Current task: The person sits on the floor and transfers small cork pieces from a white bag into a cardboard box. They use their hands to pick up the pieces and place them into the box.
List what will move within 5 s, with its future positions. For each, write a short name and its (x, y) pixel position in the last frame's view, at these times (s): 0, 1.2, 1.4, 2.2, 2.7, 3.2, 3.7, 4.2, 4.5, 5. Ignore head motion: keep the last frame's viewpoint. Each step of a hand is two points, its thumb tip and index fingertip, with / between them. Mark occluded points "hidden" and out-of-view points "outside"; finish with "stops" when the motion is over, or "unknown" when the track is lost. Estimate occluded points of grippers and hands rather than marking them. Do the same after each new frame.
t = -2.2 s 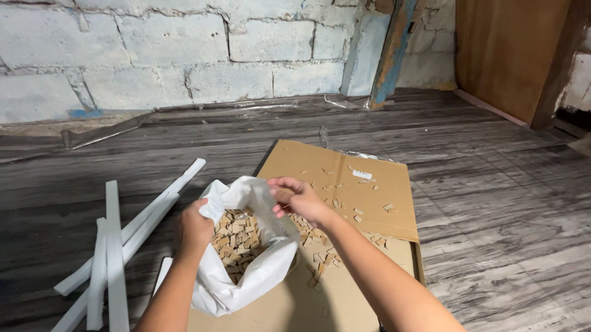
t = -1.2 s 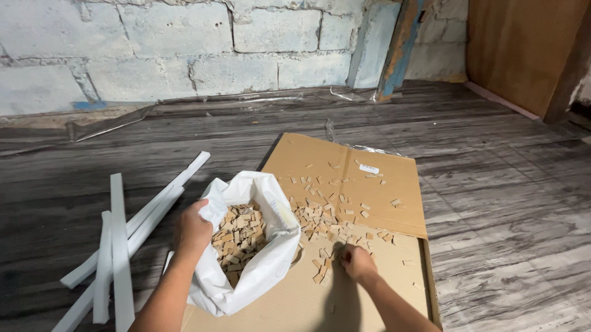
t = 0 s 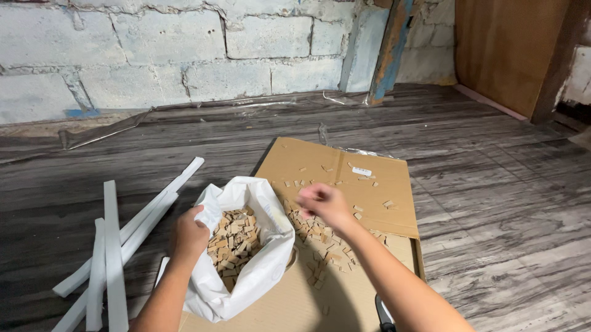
right hand: (305, 201)/(306, 199) (336, 261)/(337, 259) (316, 201)/(319, 204) (335, 264)/(336, 261) (294, 203)/(299, 204) (338, 279)/(339, 272) (285, 200)/(285, 200) (327, 273)/(327, 268) (325, 208)/(326, 210) (328, 277)/(328, 263)

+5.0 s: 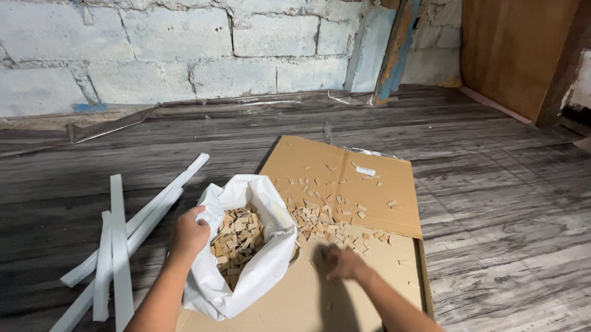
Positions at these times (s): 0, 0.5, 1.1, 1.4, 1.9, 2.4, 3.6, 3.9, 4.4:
thin cork sliver: (329, 306) (329, 306) (327, 305) (334, 248) hidden hidden hidden hidden hidden
right hand: (330, 275)/(330, 262) (334, 215)/(336, 219) (331, 312)/(327, 299) (330, 254)/(334, 254) (323, 236)/(325, 236) (340, 259)/(342, 259) (344, 234)/(351, 240) (292, 196)/(288, 193) (353, 272)/(353, 266)

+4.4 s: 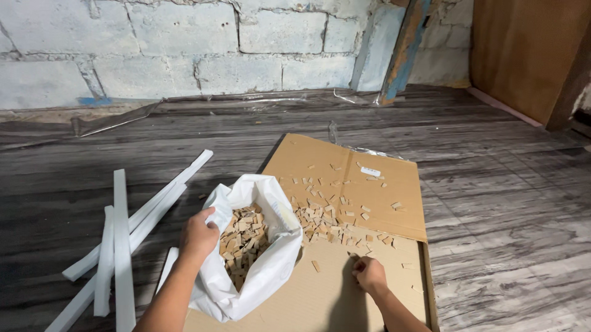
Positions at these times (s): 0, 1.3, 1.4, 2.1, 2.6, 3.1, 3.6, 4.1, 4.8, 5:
small tan cork chip: (406, 266) hidden hidden (327, 202) hidden hidden hidden hidden hidden hidden
small tan cork chip: (417, 288) hidden hidden hidden hidden (413, 285) (298, 201) hidden hidden hidden
right hand: (356, 273)/(356, 268) (381, 270)/(379, 267) (380, 271)/(379, 266) (335, 208)/(336, 208) (401, 325)/(405, 319) (417, 297)/(418, 294) (308, 209)/(309, 206) (352, 264)/(351, 249) (307, 200)/(304, 198) (345, 243)/(350, 233)

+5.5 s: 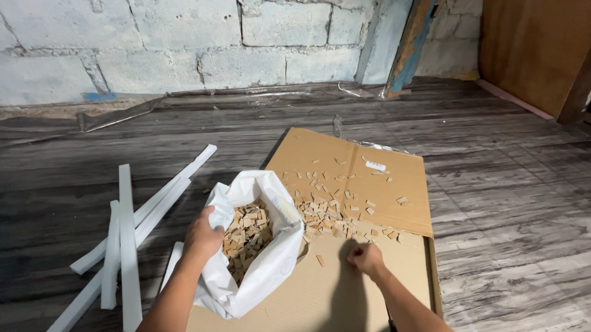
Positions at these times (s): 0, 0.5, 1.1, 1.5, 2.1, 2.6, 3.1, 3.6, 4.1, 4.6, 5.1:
small oblong cork piece: (320, 261) (320, 261) (320, 261) (320, 261) (320, 261) (320, 261) (320, 261) (320, 261) (341, 258) (315, 173) hidden
left hand: (221, 227)/(209, 206) (210, 225)/(206, 204) (206, 223)/(207, 201) (222, 223)/(209, 202) (220, 235)/(209, 209) (202, 221)/(207, 193) (205, 229)/(211, 199) (209, 219)/(215, 191) (208, 223)/(212, 194) (206, 220)/(211, 193) (205, 225)/(210, 196)
right hand: (349, 256)/(352, 256) (315, 194)/(317, 194) (348, 253)/(345, 248) (311, 199)/(310, 194) (355, 264)/(356, 260) (312, 191)/(313, 195) (340, 249)/(338, 245) (311, 189)/(309, 192) (343, 261)/(342, 255) (321, 184)/(317, 178) (364, 245)/(364, 239)

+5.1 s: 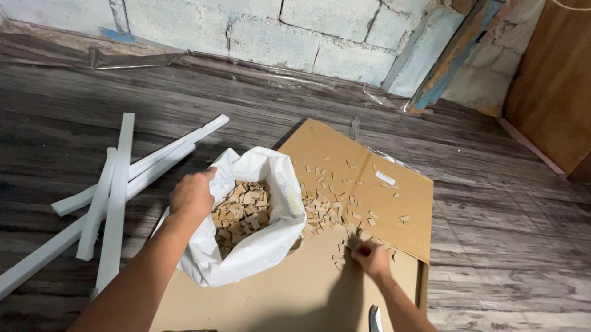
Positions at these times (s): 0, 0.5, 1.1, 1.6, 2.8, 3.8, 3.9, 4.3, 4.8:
left hand: (203, 196)/(215, 168) (212, 196)/(220, 167) (206, 199)/(217, 170) (209, 200)/(218, 170) (216, 195)/(228, 172) (211, 198)/(220, 171) (207, 198)/(218, 170) stops
right hand: (355, 254)/(357, 249) (319, 174)/(312, 171) (346, 257)/(348, 256) (313, 156)/(305, 152) (315, 196)/(312, 190) (322, 173)/(320, 165) (307, 173)/(301, 156) (312, 232)/(322, 213) (346, 197)/(350, 205)

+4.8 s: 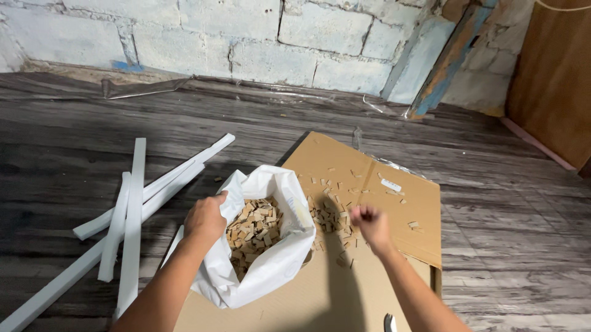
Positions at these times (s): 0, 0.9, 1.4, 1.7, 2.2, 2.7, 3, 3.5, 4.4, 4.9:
right hand: (352, 207)/(357, 214) (345, 266)/(346, 263) (315, 189)/(313, 187) (310, 246)/(307, 227) (340, 276)/(346, 272) (327, 200)/(327, 193) (329, 225)/(336, 206) (343, 255)/(339, 251) (344, 285)/(353, 259) (340, 290)/(343, 284)

